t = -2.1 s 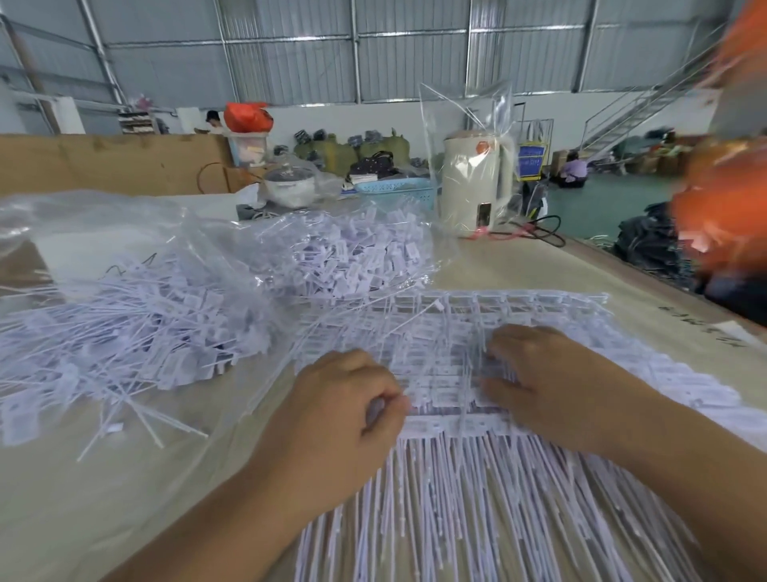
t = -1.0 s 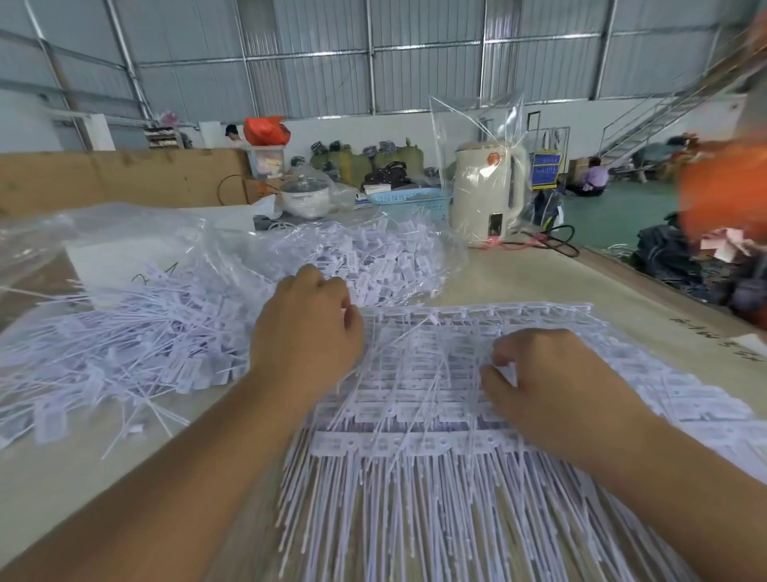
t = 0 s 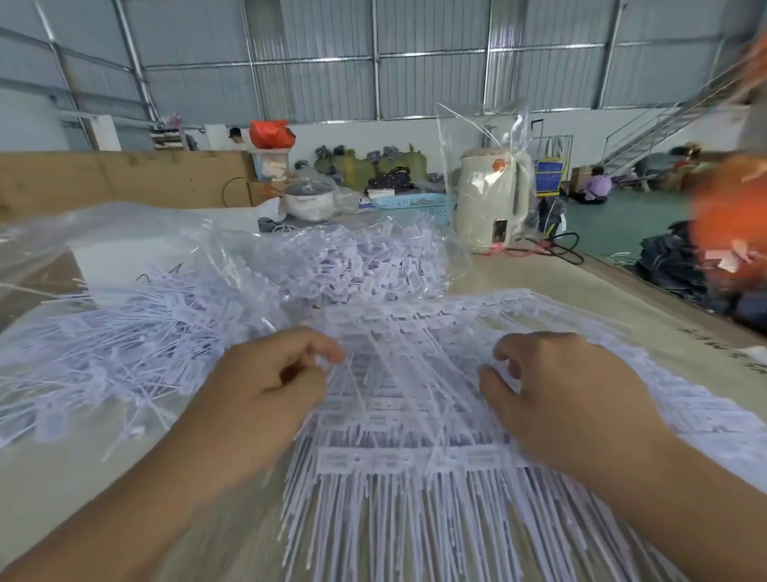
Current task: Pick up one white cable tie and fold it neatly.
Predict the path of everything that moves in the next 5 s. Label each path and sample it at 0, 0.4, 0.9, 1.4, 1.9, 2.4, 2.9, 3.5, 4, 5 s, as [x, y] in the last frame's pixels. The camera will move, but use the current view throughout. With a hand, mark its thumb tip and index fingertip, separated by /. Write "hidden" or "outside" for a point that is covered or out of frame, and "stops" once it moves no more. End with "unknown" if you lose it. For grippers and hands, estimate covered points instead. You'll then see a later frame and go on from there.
long strip of white cable ties: [425, 308] [402, 314] [420, 272] [355, 228] [396, 342] [400, 318] [396, 328] [403, 316] stops
single white cable tie: hidden hidden hidden hidden [325, 505] [325, 505] [341, 531] [310, 421] [327, 451] [208, 369]
left hand: [324, 364]/[352, 355] [314, 318]/[323, 327] [372, 275]/[369, 271] [208, 260]/[197, 267] [266, 373]/[248, 375] [270, 360]/[294, 334] [317, 379]/[322, 354] [348, 398]/[369, 420] [363, 449]/[353, 449] [235, 347]/[233, 340]
right hand: [480, 358]/[504, 375] [430, 396]/[448, 407] [413, 428]/[411, 352] [423, 388]/[418, 345] [446, 381]/[433, 340] [451, 363]/[450, 350] [365, 545]/[341, 500] [333, 426]/[344, 423] [353, 459]/[338, 446] [353, 467]/[351, 451]

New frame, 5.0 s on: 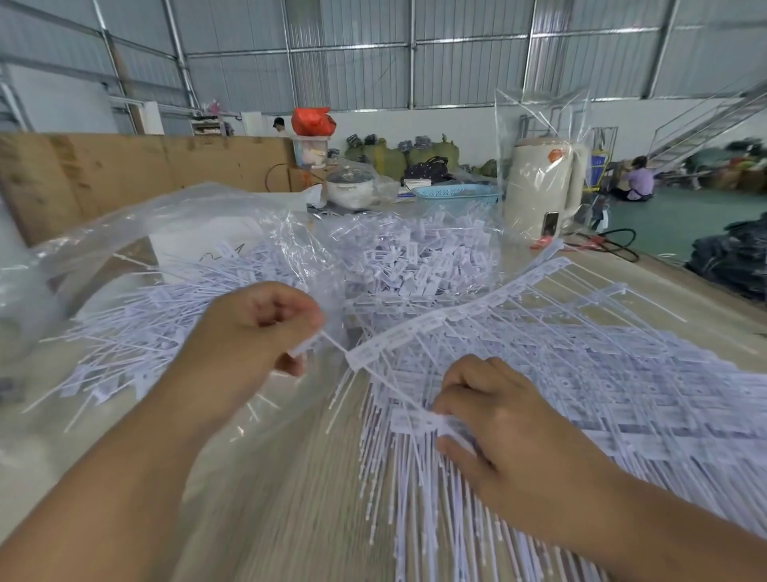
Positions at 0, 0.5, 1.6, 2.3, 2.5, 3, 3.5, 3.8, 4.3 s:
single white cable tie: [321, 337] [280, 373] [236, 446] stops
strip of white tagged cable ties: [413, 422] [413, 422] [460, 397] [473, 395] [497, 398] [512, 369] [484, 366] [528, 382] [549, 363]
left hand: [324, 321]/[323, 315] [253, 308]/[261, 302] [401, 363]/[425, 385] [415, 399]/[426, 391] [425, 389]/[430, 388] [446, 401]/[445, 371] [418, 371]/[411, 344] [471, 395]/[488, 358] [445, 358]/[464, 334]
right hand: [434, 443]/[430, 428] [446, 431]/[444, 417] [448, 421]/[482, 408] [474, 407]/[508, 397] [484, 432]/[531, 407] [524, 380]/[580, 396] [507, 394]/[540, 387] [506, 388]/[551, 394] [499, 408]/[560, 392]

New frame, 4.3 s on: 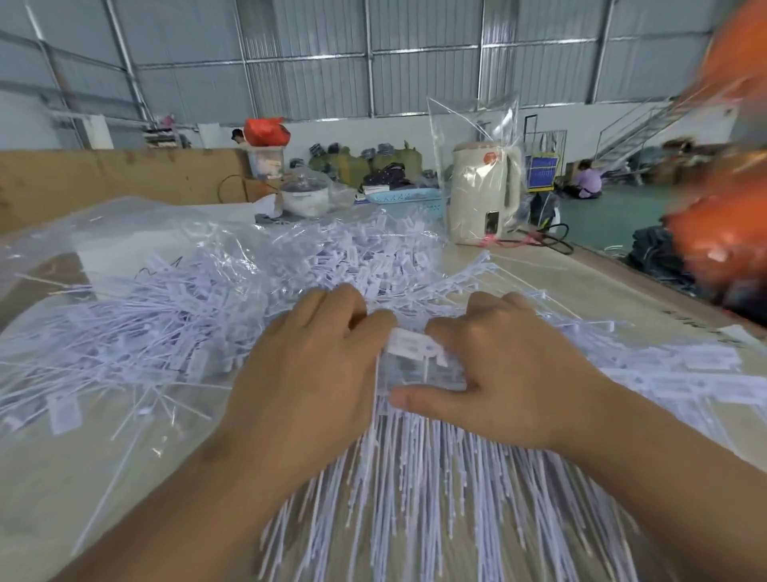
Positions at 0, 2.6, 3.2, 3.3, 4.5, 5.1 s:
strip of white tagged cable ties: [413, 346] [275, 309] [279, 311] [286, 301] [297, 303] [319, 295]
left hand: [352, 352]/[370, 328] [219, 278]/[221, 278] [207, 289]/[188, 305] [239, 291]/[228, 305] [316, 306]/[302, 279] unknown
right hand: [388, 393]/[453, 374] [461, 333]/[424, 321] [455, 340]/[411, 316] [410, 348]/[407, 311] [410, 391]/[400, 295] [411, 455]/[372, 276]

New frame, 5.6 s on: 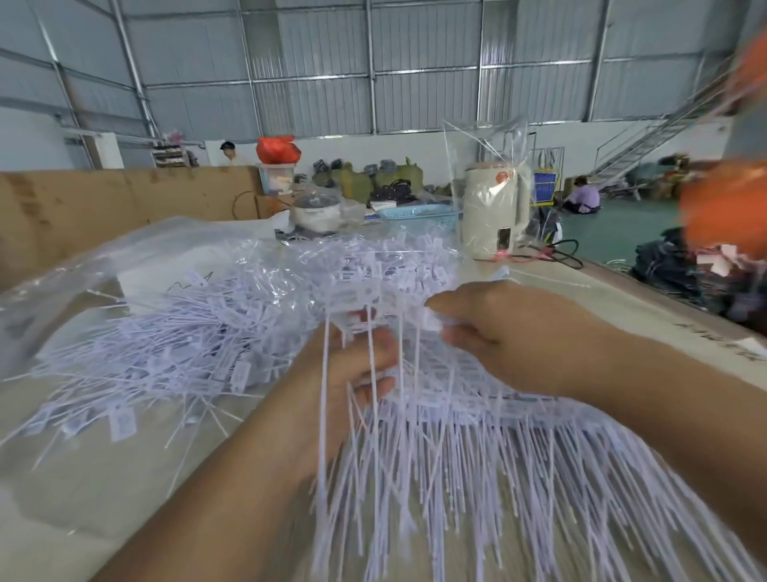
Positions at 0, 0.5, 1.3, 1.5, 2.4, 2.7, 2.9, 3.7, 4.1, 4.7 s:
strip of white tagged cable ties: [389, 304] [408, 321] [406, 340] [416, 348] [420, 362] [455, 298] [417, 365] [427, 356] [430, 356] [421, 369]
bunch of white cable ties: hidden hidden hidden hidden hidden [372, 360] [397, 374] [396, 366] [385, 355] [385, 365]
left hand: [408, 346]/[412, 317] [326, 306]/[305, 302] [393, 330]/[387, 314] [383, 344]/[384, 350] [409, 342]/[429, 358] [370, 320]/[393, 327] [394, 312]/[438, 340] [417, 326]/[427, 356] [413, 331]/[425, 334] [406, 339]/[421, 352]
right hand: [434, 329]/[453, 342] [485, 319]/[485, 324] [399, 360]/[397, 355] [429, 352]/[428, 366] [419, 363]/[418, 397] [448, 301]/[451, 331] [428, 360]/[428, 342] [421, 363]/[421, 395] [413, 363]/[411, 348] [418, 376]/[415, 374]

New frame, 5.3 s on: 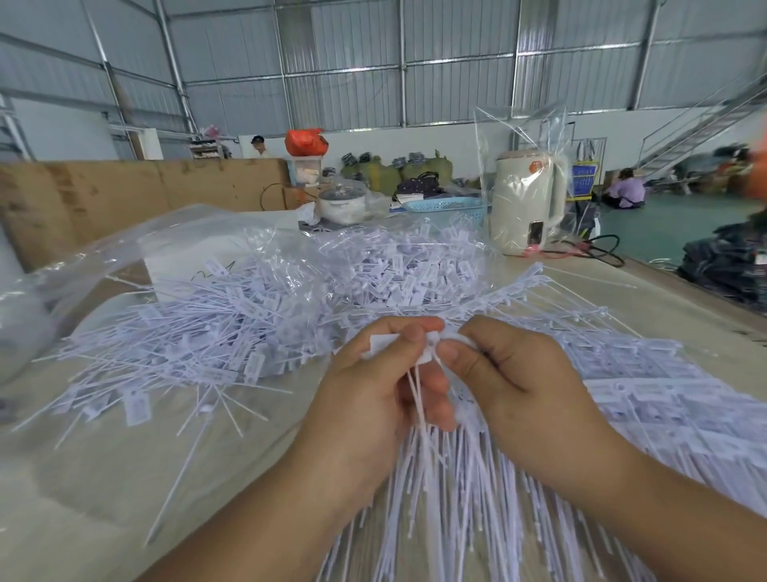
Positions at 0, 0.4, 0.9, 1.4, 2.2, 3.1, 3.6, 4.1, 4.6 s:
strip of white tagged cable ties: [446, 341] [491, 297] [439, 374] [444, 369] [433, 362] [508, 279] [448, 382] [447, 381] [499, 287]
bunch of white cable ties: [389, 348] [344, 341] [391, 352] [381, 347] [386, 342] [352, 329] [388, 350] [372, 342] [342, 329]
left hand: [426, 331]/[454, 328] [363, 316]/[379, 304] [440, 348]/[448, 366] [422, 345]/[438, 351] [438, 334]/[454, 355] [399, 321]/[394, 316] [453, 369]/[452, 385] [437, 366]/[433, 358] [390, 323]/[386, 329]
right hand: [440, 341]/[452, 380] [478, 301]/[504, 350] [418, 381]/[396, 326] [427, 383]/[449, 407] [417, 377]/[404, 320] [487, 280]/[508, 338] [413, 394]/[406, 290] [434, 392]/[480, 422] [484, 279]/[502, 330]

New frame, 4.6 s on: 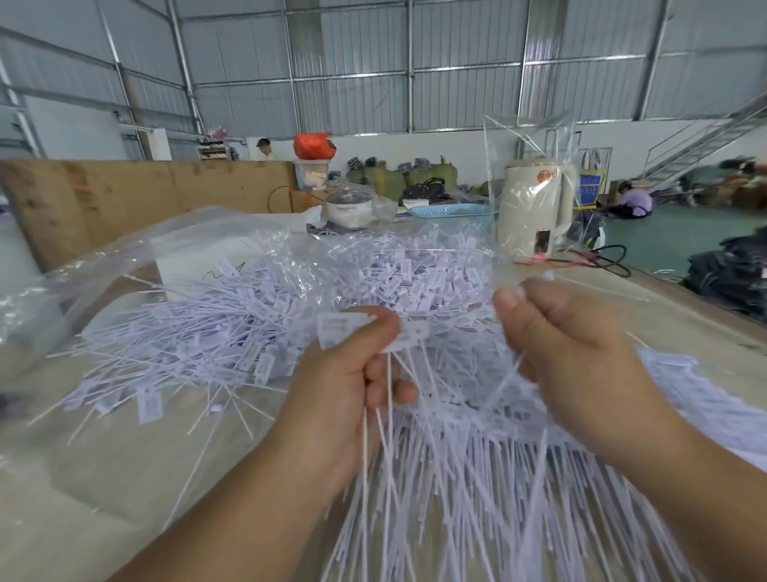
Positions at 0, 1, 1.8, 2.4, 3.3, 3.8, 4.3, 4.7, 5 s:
strip of white tagged cable ties: [515, 295] [453, 374] [465, 375] [489, 313] [451, 365] [458, 351] [469, 370] [465, 383] [456, 371]
bunch of white cable ties: [360, 332] [381, 340] [396, 344] [363, 340] [370, 334] [371, 334] [393, 351] [395, 349] [379, 341]
left hand: [407, 328]/[403, 334] [435, 363]/[436, 350] [463, 363]/[447, 348] [373, 320]/[401, 330] [429, 361]/[413, 329] [424, 342]/[432, 330] [452, 377]/[453, 364] [461, 383]/[453, 358] [442, 352]/[425, 340]
right hand: [502, 287]/[517, 338] [455, 393]/[475, 411] [443, 384]/[446, 410] [482, 317]/[504, 359] [438, 375]/[441, 393] [446, 349]/[479, 385] [439, 382]/[443, 314] [434, 401]/[420, 368] [440, 382]/[438, 413]

